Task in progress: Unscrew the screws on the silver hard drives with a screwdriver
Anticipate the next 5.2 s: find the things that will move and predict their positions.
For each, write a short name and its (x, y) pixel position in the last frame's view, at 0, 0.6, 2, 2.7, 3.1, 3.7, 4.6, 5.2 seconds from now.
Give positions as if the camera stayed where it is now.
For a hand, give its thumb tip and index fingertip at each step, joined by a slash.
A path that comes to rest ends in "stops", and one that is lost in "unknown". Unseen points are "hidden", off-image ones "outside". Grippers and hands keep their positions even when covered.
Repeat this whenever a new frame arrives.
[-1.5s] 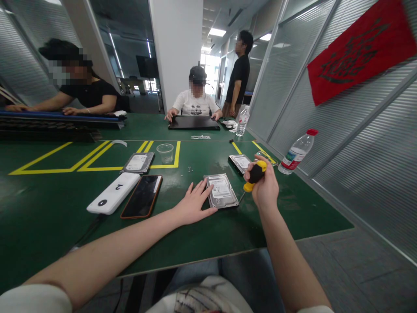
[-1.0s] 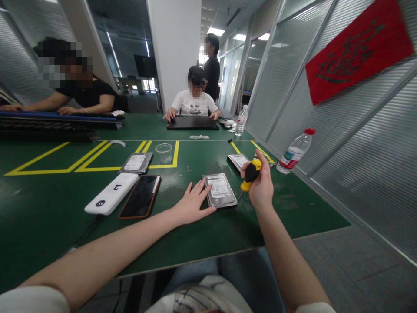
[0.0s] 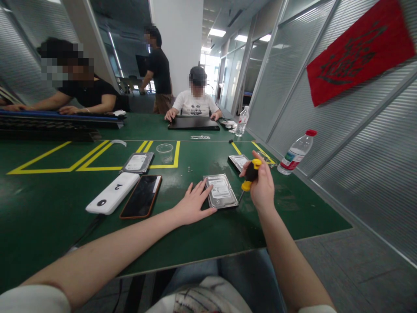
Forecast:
yellow and black screwdriver: (249, 178) (214, 169) (229, 162) (222, 165) (221, 166) (220, 166) (217, 165) (215, 165)
right hand: (262, 164)/(252, 157) (213, 172)/(211, 169) (230, 147)/(231, 154) (222, 151)/(225, 158) (219, 153)/(224, 158) (218, 154)/(222, 159) (216, 156)/(219, 152) (213, 156)/(214, 147)

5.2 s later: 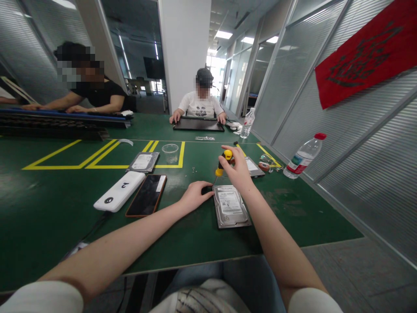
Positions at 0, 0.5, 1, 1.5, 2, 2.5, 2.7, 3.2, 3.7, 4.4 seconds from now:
yellow and black screwdriver: (222, 167) (221, 166) (224, 164) (229, 163) (230, 163) (229, 163) (229, 163) (229, 163) (224, 166) (220, 166)
left hand: (213, 193)/(214, 186) (211, 191)/(214, 186) (212, 186)/(212, 188) (213, 185)/(212, 188) (213, 186)/(213, 185) (214, 185)/(212, 187) (214, 186)/(213, 187) (212, 183)/(210, 187) (210, 191)/(212, 188) (210, 191)/(213, 189)
right hand: (220, 158)/(221, 149) (218, 161)/(220, 146) (222, 159)/(226, 143) (228, 156)/(235, 141) (228, 156)/(235, 142) (227, 157)/(234, 142) (228, 156)/(235, 142) (228, 156)/(235, 143) (222, 159)/(228, 145) (224, 162)/(219, 147)

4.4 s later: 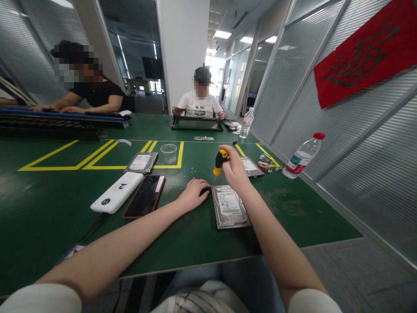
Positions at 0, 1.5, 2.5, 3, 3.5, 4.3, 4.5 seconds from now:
left hand: (209, 192)/(212, 189) (216, 200)/(215, 188) stops

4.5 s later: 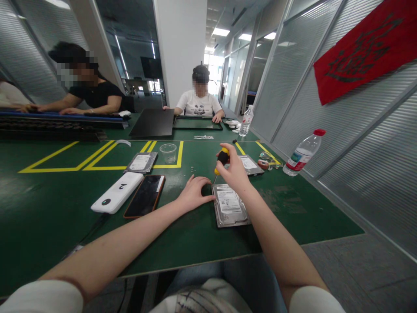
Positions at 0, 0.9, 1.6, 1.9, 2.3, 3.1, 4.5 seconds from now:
left hand: (215, 197)/(213, 186) (215, 198)/(213, 187) (215, 197)/(212, 185) (215, 197)/(213, 184) (215, 197)/(213, 186) (216, 197)/(214, 185) (213, 185)/(213, 187)
right hand: (219, 163)/(218, 146) (221, 161)/(222, 143) (221, 161)/(221, 144) (219, 162)/(220, 145) (219, 162)/(220, 145) (220, 161)/(220, 144) (224, 157)/(228, 140)

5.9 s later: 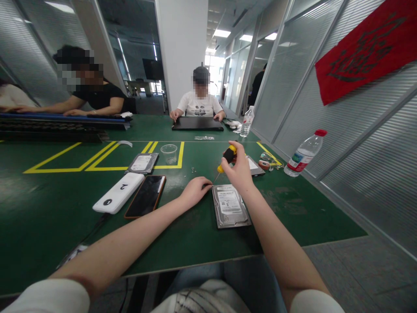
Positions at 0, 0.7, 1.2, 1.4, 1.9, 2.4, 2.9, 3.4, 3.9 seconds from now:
left hand: (211, 186)/(213, 187) (211, 184)/(214, 185) (209, 183)/(213, 185) (209, 184)/(213, 185) (209, 186)/(212, 186) (210, 187)/(213, 187) (214, 191)/(214, 188) (221, 201)/(213, 185) (214, 194)/(214, 186)
right hand: (223, 160)/(227, 143) (224, 160)/(227, 143) (222, 160)/(225, 144) (221, 161)/(224, 144) (219, 161)/(221, 144) (216, 157)/(216, 149) (222, 152)/(223, 150) (223, 152)/(225, 151) (225, 151)/(225, 152)

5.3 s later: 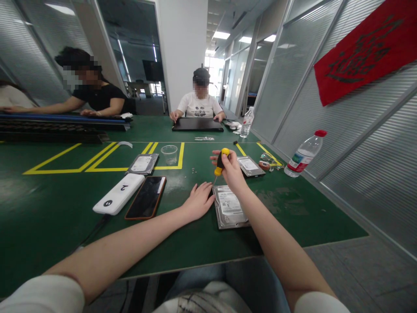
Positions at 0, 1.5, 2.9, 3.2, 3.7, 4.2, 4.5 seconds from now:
yellow and black screwdriver: (220, 166) (222, 167) (223, 167) (220, 167) (222, 167) (224, 167) (241, 161)
right hand: (223, 153)/(222, 153) (228, 151)/(227, 153) (227, 152)/(224, 153) (226, 151)/(222, 154) (226, 151)/(225, 154) (227, 151)/(225, 154) (251, 143)/(244, 147)

